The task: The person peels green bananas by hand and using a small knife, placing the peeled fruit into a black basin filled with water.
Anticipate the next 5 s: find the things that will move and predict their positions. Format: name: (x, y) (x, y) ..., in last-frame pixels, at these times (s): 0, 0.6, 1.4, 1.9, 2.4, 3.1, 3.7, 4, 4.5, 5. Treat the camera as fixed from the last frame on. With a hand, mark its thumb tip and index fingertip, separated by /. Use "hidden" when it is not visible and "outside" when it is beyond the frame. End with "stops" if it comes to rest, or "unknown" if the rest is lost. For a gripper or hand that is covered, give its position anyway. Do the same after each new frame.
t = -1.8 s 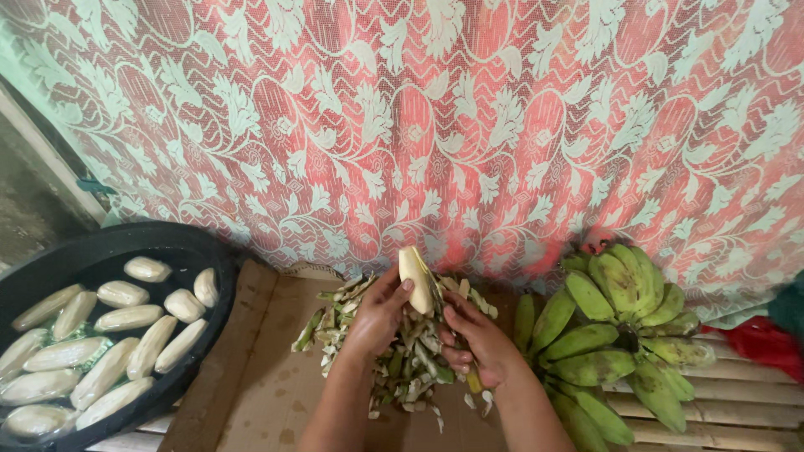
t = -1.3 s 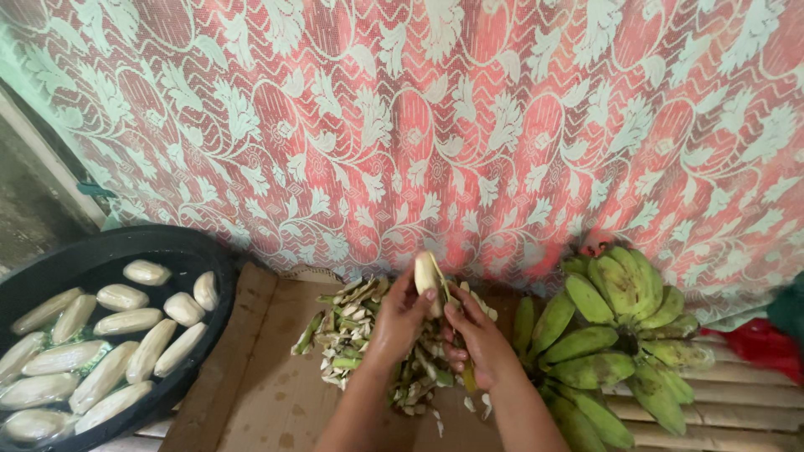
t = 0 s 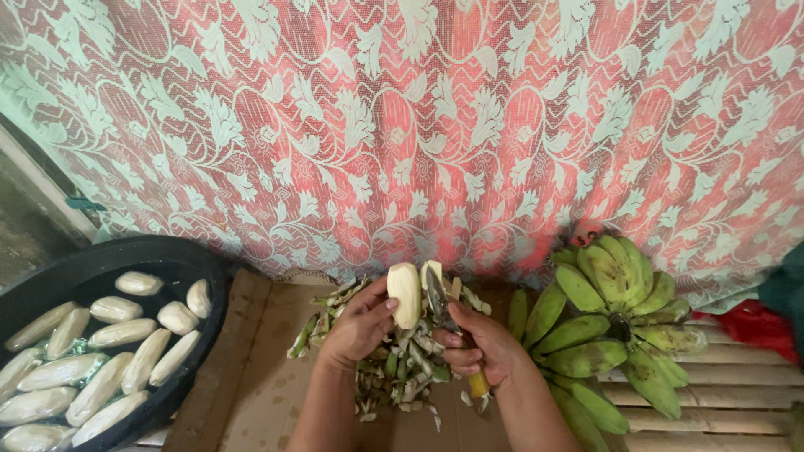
partly peeled green banana: (403, 295) (366, 272) (399, 274) (403, 274) (414, 279) (412, 287) (418, 294) (425, 300) (426, 304) (412, 290)
small knife with yellow handle: (457, 333) (443, 323) (442, 320) (446, 328) (458, 331) (463, 330) (446, 322) (454, 332) (466, 329) (448, 328)
left hand: (397, 301)/(408, 274) (363, 272)/(366, 253) (403, 282)/(401, 265) (407, 280)/(404, 259) (416, 285)/(413, 264) (414, 296)/(414, 272) (410, 295)/(412, 270) (424, 305)/(422, 274) (422, 310)/(423, 277) (410, 297)/(403, 265)
right hand: (455, 305)/(435, 299) (427, 319)/(441, 284) (423, 313)/(432, 278) (432, 316)/(436, 282) (446, 308)/(439, 287) (451, 308)/(441, 289) (433, 316)/(439, 277) (444, 311)/(443, 283) (461, 304)/(446, 288) (436, 314)/(438, 280)

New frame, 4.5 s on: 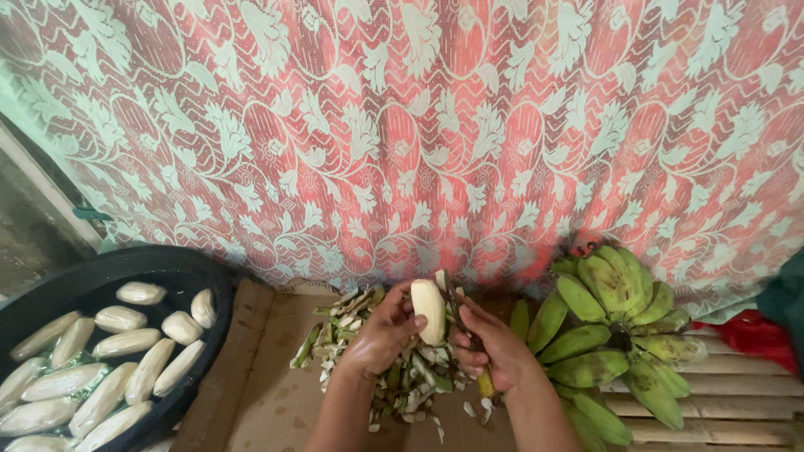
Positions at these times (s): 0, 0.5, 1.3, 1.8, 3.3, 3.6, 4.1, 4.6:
partly peeled green banana: (428, 310) (414, 296) (402, 287) (412, 295) (403, 279) (415, 285) (416, 285) (410, 284)
small knife with yellow handle: (469, 335) (451, 335) (449, 336) (452, 340) (443, 326) (443, 323) (444, 321) (458, 330)
left hand: (425, 317)/(425, 283) (412, 303)/(405, 271) (397, 295)/(385, 267) (413, 306)/(403, 275) (398, 286)/(398, 268) (410, 290)/(407, 277) (413, 291)/(410, 280) (401, 287)/(403, 269)
right hand: (463, 310)/(448, 294) (439, 320)/(440, 286) (442, 318)/(443, 289) (442, 318)/(437, 291) (432, 322)/(440, 282) (431, 318)/(446, 278) (438, 314)/(449, 281) (457, 302)/(453, 283)

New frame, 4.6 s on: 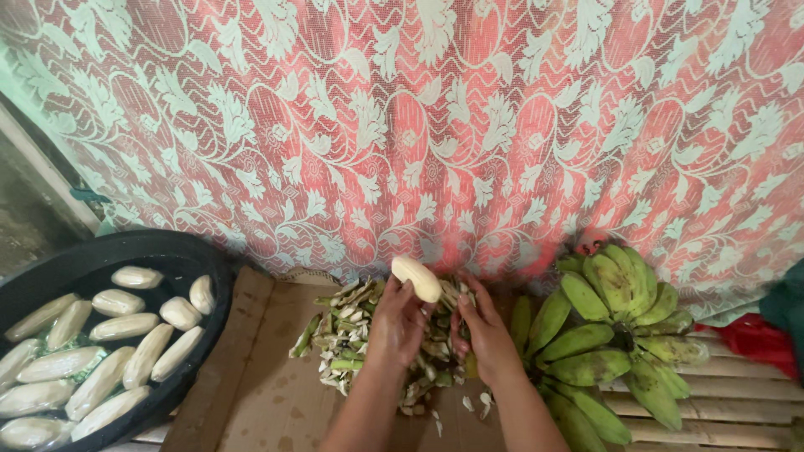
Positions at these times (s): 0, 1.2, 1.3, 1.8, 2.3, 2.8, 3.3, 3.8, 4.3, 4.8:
partly peeled green banana: (416, 279) (411, 289) (410, 290) (410, 290) (418, 294) (419, 304) (418, 306) (418, 307) (417, 302) (417, 300)
small knife with yellow handle: (464, 326) (433, 326) (447, 312) (450, 313) (441, 325) (453, 316) (450, 320) (467, 331) (456, 309) (455, 310)
left hand: (407, 281)/(410, 264) (401, 290)/(411, 256) (402, 289)/(412, 255) (399, 287)/(409, 253) (405, 290)/(416, 259) (411, 293)/(426, 280) (410, 296)/(426, 284) (408, 297)/(426, 286) (409, 286)/(423, 280) (413, 286)/(425, 277)
right hand: (463, 298)/(460, 279) (418, 331)/(444, 271) (427, 321)/(455, 268) (431, 322)/(452, 270) (430, 329)/(449, 275) (437, 325)/(449, 274) (437, 327)/(445, 278) (455, 314)/(446, 286) (435, 316)/(460, 269) (439, 320)/(467, 269)

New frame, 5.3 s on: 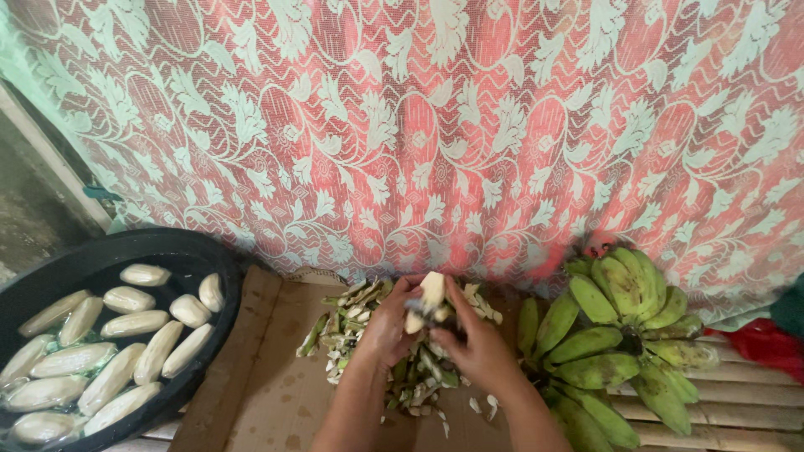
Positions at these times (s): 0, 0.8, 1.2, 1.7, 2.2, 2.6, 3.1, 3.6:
partly peeled green banana: (426, 301) (414, 294) (422, 309) (418, 316) (412, 298) (420, 302) (426, 304) (429, 310)
small knife with yellow handle: (445, 326) (430, 334) (449, 324) (462, 327) (450, 326) (446, 320) (446, 331) (457, 320)
left hand: (418, 290)/(429, 279) (400, 277)/(426, 280) (416, 290)/(431, 285) (416, 294)/(434, 291) (402, 279)/(426, 281) (409, 281)/(430, 281) (418, 286)/(437, 282) (421, 289)/(440, 288)
right hand: (437, 328)/(458, 273) (418, 341)/(441, 278) (433, 333)/(453, 277) (450, 325)/(447, 286) (436, 326)/(452, 270) (427, 330)/(444, 276) (434, 337)/(453, 279) (442, 330)/(453, 281)

